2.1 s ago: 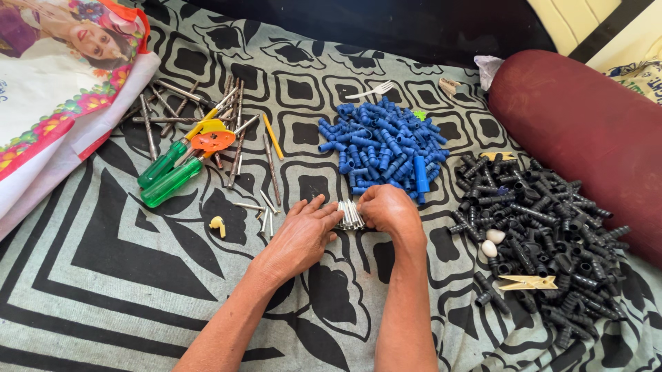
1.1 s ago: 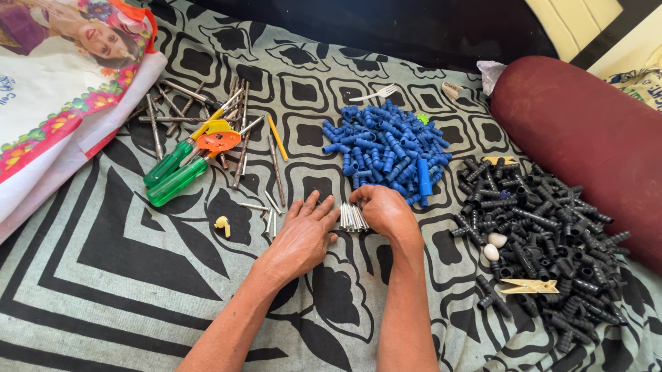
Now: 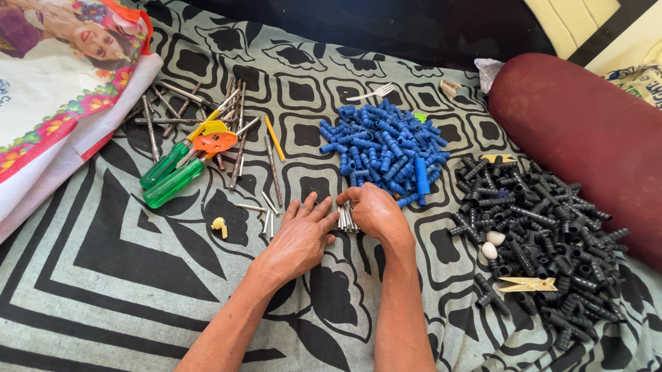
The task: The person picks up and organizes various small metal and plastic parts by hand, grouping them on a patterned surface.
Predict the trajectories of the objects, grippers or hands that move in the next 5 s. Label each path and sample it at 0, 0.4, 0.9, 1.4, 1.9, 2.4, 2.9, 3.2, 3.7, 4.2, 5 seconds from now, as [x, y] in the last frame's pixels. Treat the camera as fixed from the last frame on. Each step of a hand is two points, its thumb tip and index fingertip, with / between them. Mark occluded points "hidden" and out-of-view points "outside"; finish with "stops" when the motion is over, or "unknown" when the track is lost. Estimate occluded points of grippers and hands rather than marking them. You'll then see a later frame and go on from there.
left hand: [331, 238]/[336, 213] [330, 240]/[337, 214] [330, 241]/[335, 212] [326, 236]/[330, 214] [290, 208]/[293, 206] [259, 187]/[263, 185] [265, 204]/[273, 194] [266, 209]/[275, 200] [270, 210]/[277, 207] [294, 208]/[300, 206] [340, 208]/[349, 196]
right hand: [357, 205]/[340, 199] [354, 206]/[342, 200] [362, 205]/[356, 198] [328, 201]/[326, 198] [295, 197]/[286, 195] [272, 215]/[272, 206] [272, 209]/[274, 205] [279, 218]/[280, 214] [283, 218]/[289, 216] [309, 210]/[311, 204] [358, 215]/[358, 210]

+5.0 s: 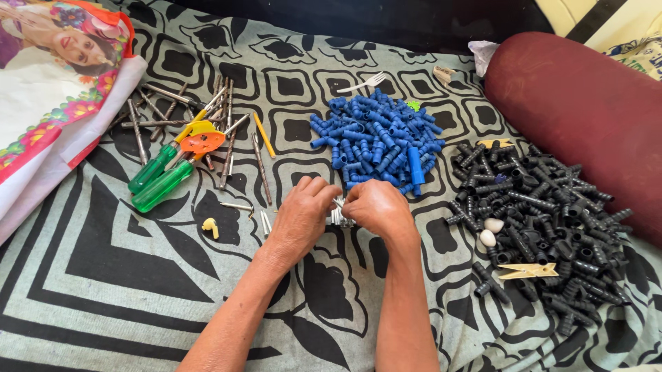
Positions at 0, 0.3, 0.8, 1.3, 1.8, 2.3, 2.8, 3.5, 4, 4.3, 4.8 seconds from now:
left hand: [329, 206]/[337, 193] [333, 216]/[341, 204] [335, 220]/[343, 207] [339, 229]/[342, 208] [343, 237]/[345, 210] [341, 232]/[344, 211] [308, 206]/[313, 193] [267, 195]/[267, 192] [259, 210]/[272, 202] [268, 218]/[274, 205] [263, 214]/[274, 204]
right hand: [349, 212]/[349, 207] [357, 214]/[357, 213] [354, 210]/[353, 212] [364, 220]/[356, 212] [357, 227]/[354, 215] [356, 226]/[353, 213] [323, 217]/[327, 211] [264, 239]/[271, 227] [280, 224]/[277, 218] stops

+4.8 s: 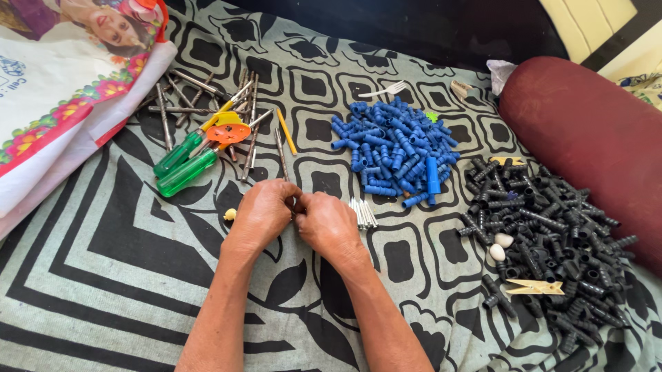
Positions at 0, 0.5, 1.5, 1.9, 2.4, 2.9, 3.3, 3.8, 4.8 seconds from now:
left hand: [287, 207]/[298, 198] [298, 208]/[306, 204] [365, 208]/[373, 198] [363, 219]/[374, 199] [370, 231]/[374, 200] [371, 231]/[375, 202] [359, 214]/[363, 193] [302, 202]/[308, 199] [313, 208]/[321, 205]
right hand: [300, 216]/[299, 208] [308, 216]/[315, 214] [383, 204]/[379, 199] [383, 216]/[380, 206] [378, 214]/[377, 206] [375, 210]/[376, 206] [367, 201]/[364, 194] [312, 207]/[316, 204] [326, 209]/[328, 204]

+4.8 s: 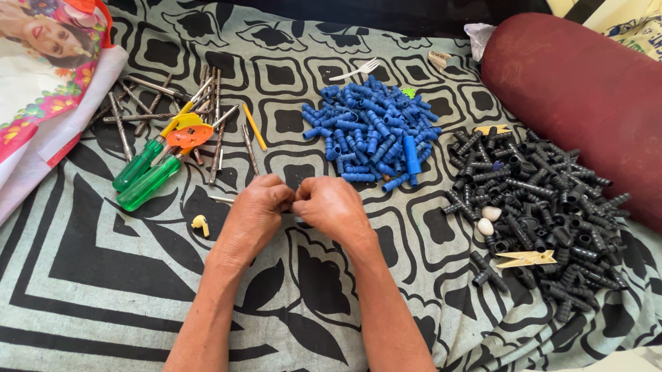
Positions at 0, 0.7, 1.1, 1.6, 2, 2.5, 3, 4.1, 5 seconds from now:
silver nail: [222, 199] [222, 199] [222, 199] [222, 199] [222, 199] [222, 199] hidden [298, 194] [334, 198]
left hand: [284, 206]/[291, 202] [323, 204]/[333, 190] [323, 212]/[335, 196] [324, 215]/[331, 198] [317, 210]/[317, 202] [273, 196]/[274, 195] [226, 202]/[241, 190] [282, 200]/[285, 194] [321, 205]/[328, 198]
right hand: [296, 206]/[300, 200] [337, 204]/[340, 197] [342, 205]/[342, 199] [333, 197]/[339, 193] [321, 197]/[324, 192] [280, 193]/[278, 188] [266, 201]/[261, 195] [291, 193]/[295, 193] [338, 205]/[337, 198]

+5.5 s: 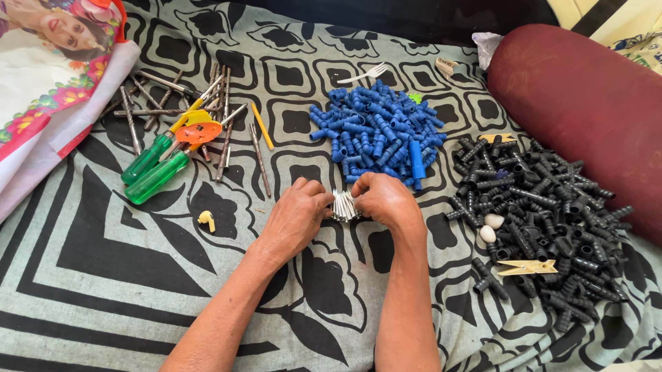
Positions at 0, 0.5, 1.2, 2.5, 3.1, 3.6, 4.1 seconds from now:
long drill bit: [223, 154] [223, 154] [223, 154] [228, 130] [229, 133] [232, 132] [225, 144]
silver nail: [228, 156] [228, 156] [228, 156] hidden hidden hidden [247, 165]
left hand: [329, 214]/[333, 198] [330, 213]/[333, 196] [288, 190]/[290, 184] [225, 169]/[222, 153] [221, 166]/[218, 159] [229, 162]/[216, 156] [233, 169]/[235, 167]
right hand: [361, 207]/[357, 198] [350, 195]/[352, 194] [296, 186]/[292, 169] [273, 211]/[268, 196] [272, 213]/[268, 197] [272, 215]/[268, 198] [272, 200]/[269, 183]

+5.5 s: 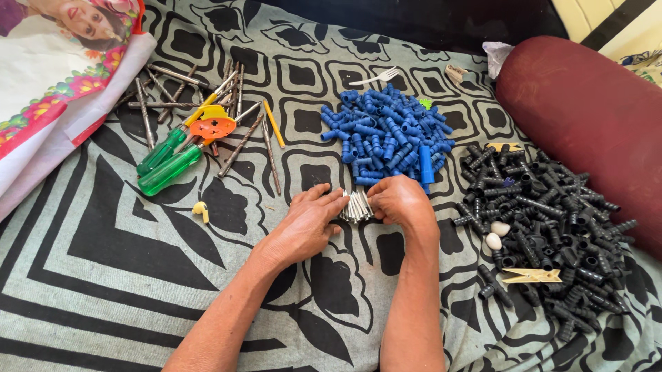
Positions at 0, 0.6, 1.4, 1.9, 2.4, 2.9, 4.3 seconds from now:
small yellow plastic piece: [201, 210] [201, 210] [201, 210] [201, 210] [201, 210] [201, 210] [304, 153]
large green-handled screwdriver: [174, 168] [174, 168] [174, 173] [174, 174] [176, 185] hidden [158, 171]
green screwdriver with yellow shaft: [167, 149] [167, 149] [167, 149] [167, 149] [126, 143] [134, 117] [131, 119]
orange and yellow plastic toy: [212, 125] [212, 125] [216, 125] [217, 131] [159, 123] [99, 134] [123, 148]
thin yellow stick: [274, 123] [274, 123] [274, 123] [276, 127] [233, 108] [225, 118] [225, 118]
long drill bit: [271, 158] [271, 158] hidden hidden [216, 110] [195, 149] [195, 149]
long drill bit: [241, 146] [241, 146] [244, 131] [227, 157] hidden hidden hidden
left hand: [338, 231]/[346, 195] [338, 228]/[343, 203] [286, 180]/[254, 147] [304, 157]/[298, 136] [229, 136]/[228, 125] [192, 154]/[187, 136] [299, 147]/[298, 141]
right hand: [372, 202]/[368, 197] [369, 197]/[367, 201] [291, 197]/[290, 188] [289, 207]/[289, 196] [291, 210]/[290, 200] [228, 238]/[227, 204] [299, 156]/[289, 150]

